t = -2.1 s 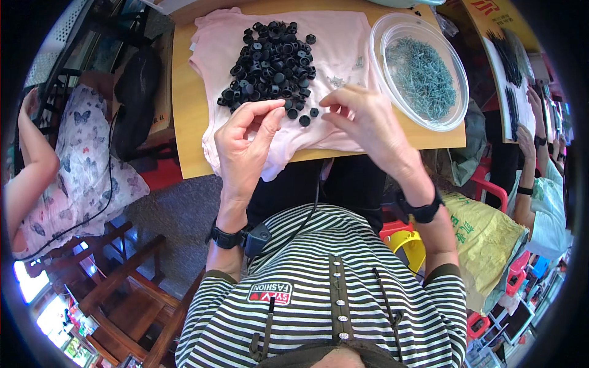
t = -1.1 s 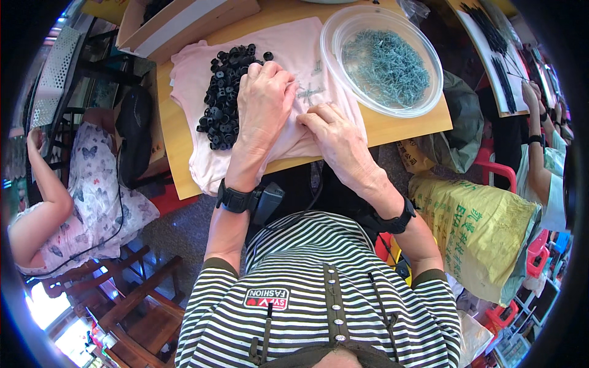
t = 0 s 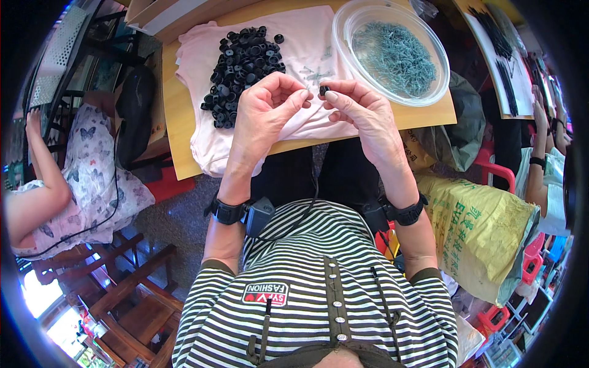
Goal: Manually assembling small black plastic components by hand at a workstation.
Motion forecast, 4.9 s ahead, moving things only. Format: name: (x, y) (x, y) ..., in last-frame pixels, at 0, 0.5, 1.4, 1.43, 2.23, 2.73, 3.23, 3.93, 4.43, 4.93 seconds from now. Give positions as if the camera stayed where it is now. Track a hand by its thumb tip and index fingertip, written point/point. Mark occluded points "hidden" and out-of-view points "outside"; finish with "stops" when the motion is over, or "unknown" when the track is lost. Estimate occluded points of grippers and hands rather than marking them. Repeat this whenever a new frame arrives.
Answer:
small black plastic plug: (324, 90) (329, 92) (322, 107) (322, 107) (317, 115) (329, 119) (328, 117) (332, 115) (320, 124) (322, 125)
round black plastic cap: hidden hidden hidden hidden (288, 114) (312, 118) (310, 122) (306, 121) (299, 121) (309, 124)
thin metal pin: (310, 93) (313, 99) (319, 110) (318, 109) (320, 114) (321, 118) (320, 117) (321, 115) hidden hidden
left hand: (307, 93)/(306, 94) (308, 91)/(309, 91) (310, 114)/(315, 103) (310, 114)/(315, 102) (285, 123)/(280, 111) (303, 127)/(304, 111) (307, 134)/(307, 113) (299, 135)/(295, 112) (287, 132)/(290, 109) (301, 134)/(299, 114)
right hand: (331, 95)/(324, 86) (334, 97)/(328, 88) (329, 114)/(322, 106) (328, 114)/(321, 106) (322, 121)/(316, 111) (338, 124)/(328, 112) (340, 121)/(327, 110) (341, 122)/(329, 108) (324, 137)/(328, 120) (330, 137)/(327, 114)

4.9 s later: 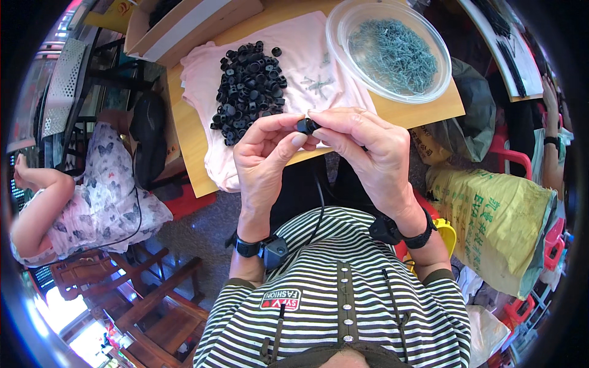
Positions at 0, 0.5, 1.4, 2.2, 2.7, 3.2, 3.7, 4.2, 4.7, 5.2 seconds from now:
small black plastic plug: (312, 125) (319, 121) (312, 105) hidden hidden hidden hidden hidden hidden hidden
round black plastic cap: (304, 126) (312, 125) (311, 111) hidden hidden hidden hidden hidden hidden hidden
small black plastic plug: hidden hidden hidden hidden hidden (284, 112) (324, 108) (334, 100) (325, 115) (322, 129)
left hand: (297, 137)/(293, 118) (307, 137)/(302, 116) (308, 123)/(298, 116) (236, 124)/(234, 110) (251, 131)/(251, 122) (266, 133)/(267, 125) (306, 115)/(303, 106) (312, 113)/(309, 111) (319, 128)/(314, 126) (316, 140)/(307, 139)
right hand: (323, 136)/(317, 114) (327, 133)/(321, 113) (322, 120)/(315, 95) outside (297, 107)/(296, 102) (291, 116)/(289, 108) (330, 114)/(327, 102) (342, 103)/(334, 97) (338, 115)/(325, 112) (329, 133)/(322, 122)

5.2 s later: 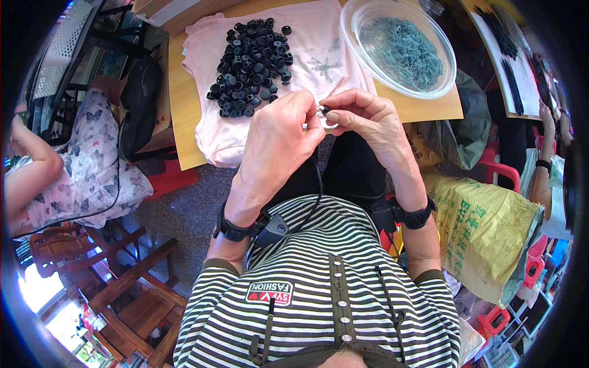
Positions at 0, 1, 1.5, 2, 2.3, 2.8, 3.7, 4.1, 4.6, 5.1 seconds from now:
small black plastic plug: (325, 110) (319, 117) (324, 117) (337, 124) (337, 123) (339, 107) (324, 108) (326, 107) (326, 108) (331, 109)
round black plastic cap: hidden (274, 102) (304, 110) (320, 117) (320, 118) (318, 111) (308, 108) (314, 107) (318, 107) (323, 110)
thin metal pin: (319, 111) (314, 122) (320, 125) (328, 128) (328, 127) (331, 109) hidden hidden hidden hidden
left hand: (317, 121)/(309, 119) (273, 113)/(269, 96) (307, 123)/(303, 103) (311, 126)/(312, 107) (312, 127)/(314, 111) (311, 121)/(311, 100) (292, 112)/(299, 93) (302, 112)/(304, 93) (306, 115)/(307, 94) (313, 119)/(313, 97)
right hand: (332, 115)/(324, 104) (326, 122)/(318, 113) (327, 126)/(324, 107) (343, 134)/(340, 114) (344, 133)/(338, 114) (348, 118)/(342, 98) (328, 120)/(335, 99) (331, 118)/(334, 96) (333, 121)/(333, 102) (336, 120)/(334, 101)

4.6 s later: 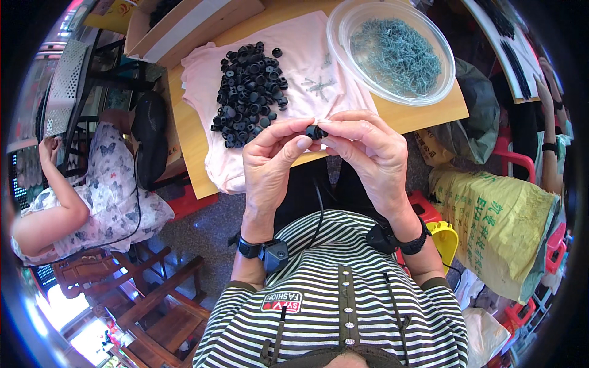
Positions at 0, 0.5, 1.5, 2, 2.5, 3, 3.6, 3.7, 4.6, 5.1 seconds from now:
small black plastic plug: (321, 132) (326, 132) (325, 118) hidden hidden hidden hidden hidden hidden hidden
round black plastic cap: (313, 132) (319, 134) (322, 120) hidden hidden hidden hidden hidden hidden hidden
small black plastic plug: hidden hidden hidden hidden hidden hidden hidden hidden (310, 125) (326, 119)
left hand: (303, 141)/(302, 119) (310, 144)/(308, 122) (317, 131)/(315, 118) (218, 137)/(224, 128) (252, 148)/(243, 136) (261, 144)/(231, 119) (279, 132)/(256, 102) (277, 133)/(255, 103) (299, 91)/(297, 87) (305, 119)/(302, 101)
right hand: (329, 144)/(326, 126) (332, 142)/(328, 124) (332, 125)/(335, 110) outside (286, 109)/(298, 95) (308, 121)/(312, 112) (318, 127)/(317, 118) (316, 127)/(315, 118) (315, 132)/(313, 122) (339, 123)/(324, 114)

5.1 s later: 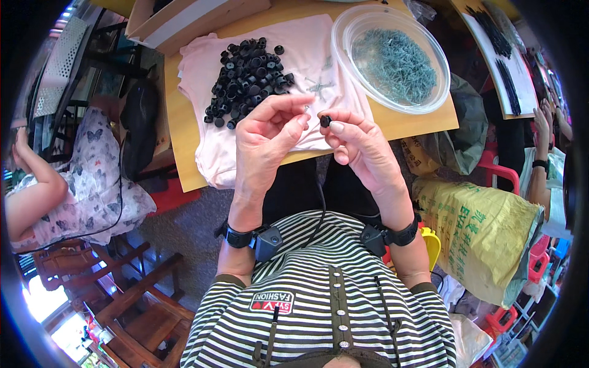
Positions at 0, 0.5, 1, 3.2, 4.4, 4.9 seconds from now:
small black plastic plug: (325, 121) (315, 127) (315, 129) (327, 121) (323, 124) (326, 128)
round black plastic cap: hidden hidden hidden (301, 119) (310, 124) (317, 128)
thin metal pin: (306, 109) (307, 124) (311, 129) (321, 121) hidden hidden
left hand: (305, 118)/(304, 101) (299, 133)/(296, 119) (305, 141)/(307, 130) (297, 129)/(295, 107) (304, 137)/(298, 111) (310, 142)/(308, 120)
right hand: (338, 125)/(323, 115) (329, 129)/(313, 124) (327, 133)/(314, 125) (340, 126)/(327, 119) (327, 135)/(329, 118) (332, 142)/(336, 125)

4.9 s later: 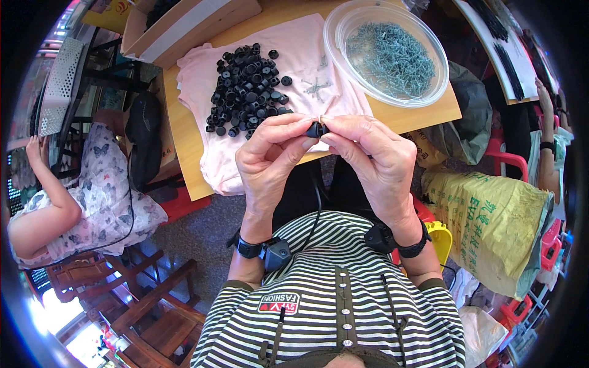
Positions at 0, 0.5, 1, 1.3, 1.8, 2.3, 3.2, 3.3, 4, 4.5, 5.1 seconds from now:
small black plastic plug: (323, 129) (326, 128) (321, 122) (323, 121) (313, 106) (320, 111) hidden hidden hidden hidden hidden
round black plastic cap: (314, 130) (318, 133) (317, 128) (320, 125) (313, 113) (316, 114) hidden hidden hidden hidden hidden
small black plastic plug: hidden hidden hidden hidden hidden hidden (292, 82) (293, 82) (308, 98) (320, 112) (321, 119)
left hand: (309, 144)/(304, 123) (314, 148)/(311, 128) (315, 144)/(307, 125) (319, 139)/(309, 127) (311, 127)/(299, 117) (314, 124)/(304, 112) (267, 102)/(267, 86) (268, 104)/(268, 88) (305, 123)/(307, 109) (307, 126)/(306, 111) (300, 87)/(300, 80)
right hand: (330, 142)/(332, 126) (329, 141)/(331, 127) (325, 143)/(326, 116) (327, 131)/(322, 111) (322, 123)/(318, 103) (323, 122)/(324, 109) (297, 88)/(294, 75) (297, 88)/(294, 74) (324, 117)/(320, 112) (323, 119)/(325, 115) (329, 135)/(327, 128)

